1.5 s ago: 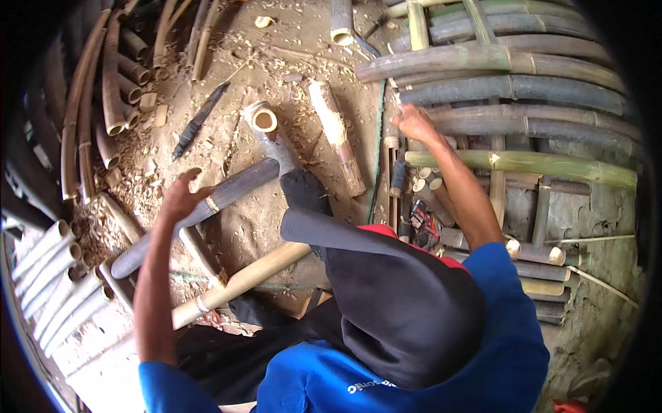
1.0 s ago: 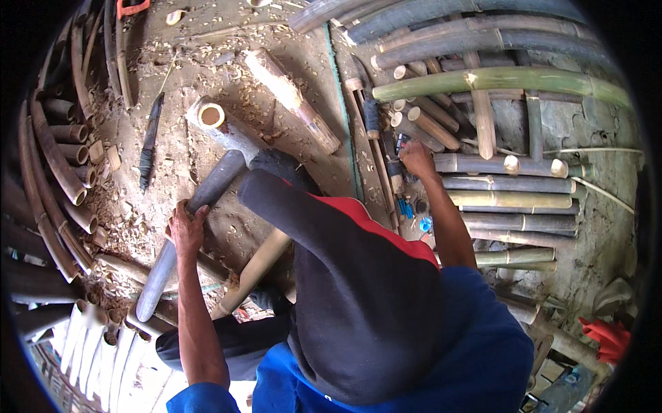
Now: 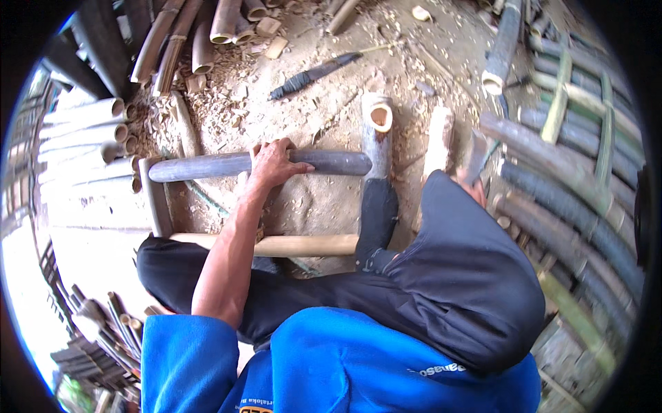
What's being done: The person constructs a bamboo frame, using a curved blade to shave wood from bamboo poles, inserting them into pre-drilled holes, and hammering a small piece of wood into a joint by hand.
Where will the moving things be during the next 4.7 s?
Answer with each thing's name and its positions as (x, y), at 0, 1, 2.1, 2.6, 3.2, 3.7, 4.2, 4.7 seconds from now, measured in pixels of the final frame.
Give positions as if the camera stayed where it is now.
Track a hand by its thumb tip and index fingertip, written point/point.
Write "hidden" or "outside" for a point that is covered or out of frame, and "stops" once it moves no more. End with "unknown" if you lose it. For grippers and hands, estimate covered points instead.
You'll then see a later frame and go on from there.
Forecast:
curved blade knife with black-wrapped wooden handle: (472, 173) (474, 134) hidden (445, 91) (376, 193) stops
short worn wooden club: (439, 150) (437, 196) (407, 239) stops
left hand: (309, 173)/(290, 150) (410, 119)/(407, 109) (427, 121)/(441, 86) (384, 93)/(372, 63) (313, 170)/(320, 148) (394, 257)/(386, 244) (338, 207)/(337, 192) (312, 206)/(300, 192)
right hand: (431, 156)/(434, 155) (461, 150)/(453, 148) (419, 114)/(414, 107) (445, 130)/(445, 121) (426, 133)/(439, 114) (485, 255)/(440, 269) (395, 303)/(363, 268) (386, 266)/(369, 229)

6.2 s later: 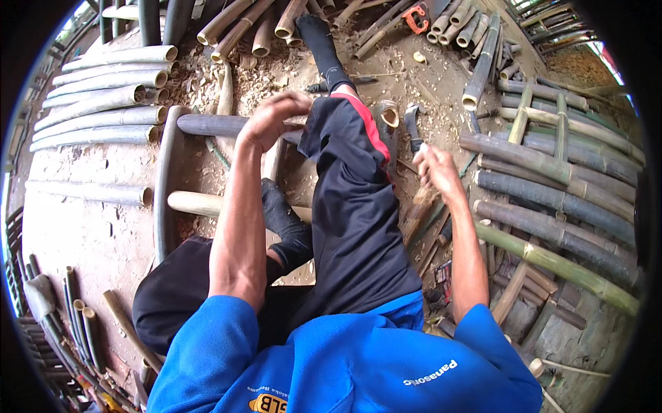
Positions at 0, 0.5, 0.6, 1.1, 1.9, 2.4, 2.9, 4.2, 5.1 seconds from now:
left hand: (301, 102)/(310, 99) (342, 59)/(344, 56) (347, 43)/(353, 45) (319, 61)/(322, 66) (327, 99)/(325, 91) (338, 78)/(336, 67) (350, 76)/(353, 66) (336, 130)/(332, 122) (254, 92)/(256, 92)
right hand: (421, 149)/(416, 161) (346, 81)/(342, 72) (374, 73)/(371, 66) (370, 74)/(355, 83) (365, 91)/(356, 91) (356, 68)/(355, 69) (357, 73)/(351, 64) (363, 133)/(368, 133) (408, 216)/(419, 226)

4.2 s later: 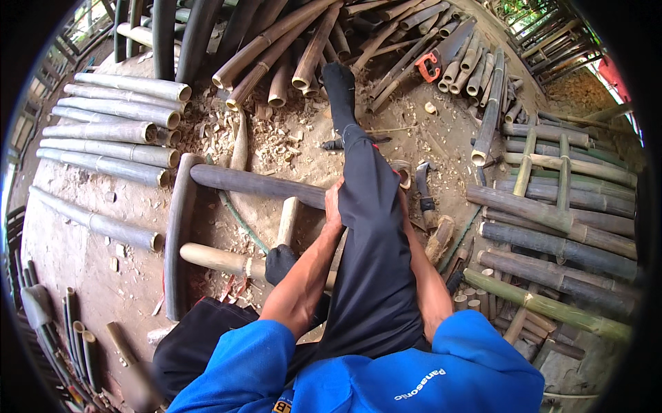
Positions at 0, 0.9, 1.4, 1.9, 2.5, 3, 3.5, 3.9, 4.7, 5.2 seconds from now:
curved blade knife with black-wrapped wooden handle: (426, 198) (426, 198) (426, 198) (426, 198) (426, 198) (426, 198) (426, 198) (426, 198) (448, 208) (391, 210)
left hand: (355, 190)/(351, 180) (278, 154)/(280, 153) (278, 137)/(280, 135) (337, 193)/(335, 193) (331, 163)/(331, 162) (317, 167)/(318, 168) (361, 184)/(349, 178) (350, 198)/(336, 202) (413, 145)/(413, 133) (374, 228)/(369, 212)
right hand: (380, 193)/(385, 191) (423, 288)/(432, 295) (552, 188)/(544, 199) (542, 263)/(537, 280) (470, 374)/(476, 388) (471, 373)/(470, 384) (501, 191)/(504, 197) (428, 196)/(436, 192) (445, 206)/(437, 206) (406, 201)/(395, 206)

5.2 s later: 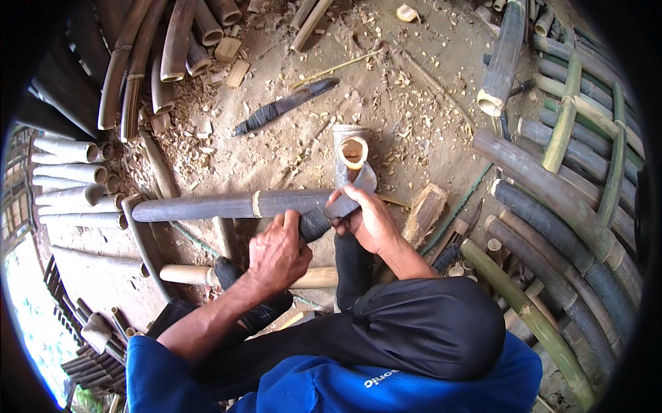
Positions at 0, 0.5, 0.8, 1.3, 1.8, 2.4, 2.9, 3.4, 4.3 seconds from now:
curved blade knife with black-wrapped wooden handle: (319, 221) (322, 190) (358, 214) (315, 171) (323, 168) (340, 161) (336, 173) (332, 185) (320, 176)
left hand: (301, 244)/(293, 225) (287, 202)/(283, 196) (365, 242)/(342, 233) (288, 188)/(281, 183) (294, 180)/(288, 174) (296, 166)/(294, 165) (322, 162)/(320, 161) (296, 192)/(293, 188) (300, 198)/(290, 184)
right hand: (352, 189)/(337, 198) (345, 175)/(332, 177) (359, 174)/(355, 188) (345, 151)/(330, 153) (350, 153)/(342, 153) (348, 153)/(339, 151) (355, 151)/(348, 150) (346, 174)/(331, 176) (341, 151)/(330, 159)

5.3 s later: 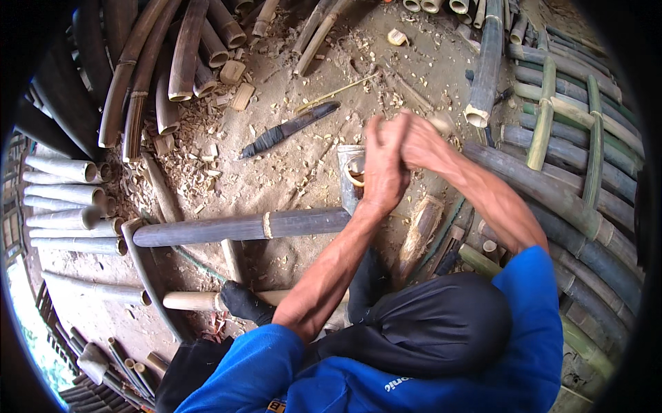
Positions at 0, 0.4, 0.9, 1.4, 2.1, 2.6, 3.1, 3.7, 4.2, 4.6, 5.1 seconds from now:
curved blade knife with black-wrapped wooden handle: (419, 134) (415, 131) (411, 127) (385, 195) (387, 222) (407, 216) (393, 218) (420, 150) (400, 133) (383, 118) (402, 206)
left hand: (399, 158)/(400, 115) (411, 185)/(428, 162) (394, 155)/(379, 107) (399, 215)/(424, 165) (380, 223)/(400, 214) (405, 210)/(413, 187) (382, 218)/(404, 192) (396, 168)/(408, 122) (399, 172)/(418, 126) (378, 150)/(349, 110) (402, 207)/(411, 172)
right hand: (388, 146)/(384, 139) (393, 156)/(392, 152) (383, 148)/(382, 141) (389, 213)/(386, 204) (380, 206)/(375, 195) (382, 206)/(377, 190) (373, 196)/(386, 183) (382, 149)/(384, 143) (394, 143)/(400, 145) (348, 140)/(356, 133) (387, 194)/(381, 177)

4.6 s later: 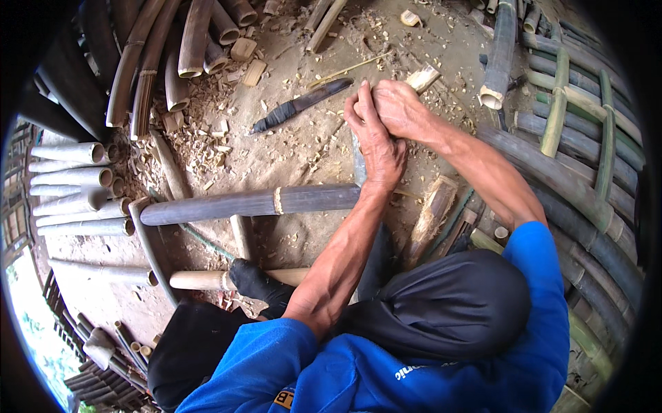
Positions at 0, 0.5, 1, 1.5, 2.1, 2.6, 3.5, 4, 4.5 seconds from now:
curved blade knife with black-wrapped wooden handle: (398, 95) (416, 186) (412, 199) (348, 208) (329, 181) (344, 176) (349, 178) (377, 199) (327, 170)
left hand: (393, 127)/(364, 84) (417, 186)/(426, 152) (405, 192)/(421, 156) (324, 233)/(318, 209) (320, 213)/(309, 203) (313, 181)/(311, 178) (313, 191)/(312, 184) (391, 231)/(367, 232) (310, 189)/(303, 177)
right hand: (363, 117)/(371, 110) (400, 173)/(395, 156) (381, 160)/(378, 151) (363, 186)/(354, 189) (346, 162)/(340, 175) (355, 162)/(342, 167) (357, 164)/(340, 168) (374, 170)/(374, 189) (346, 151)/(336, 159)

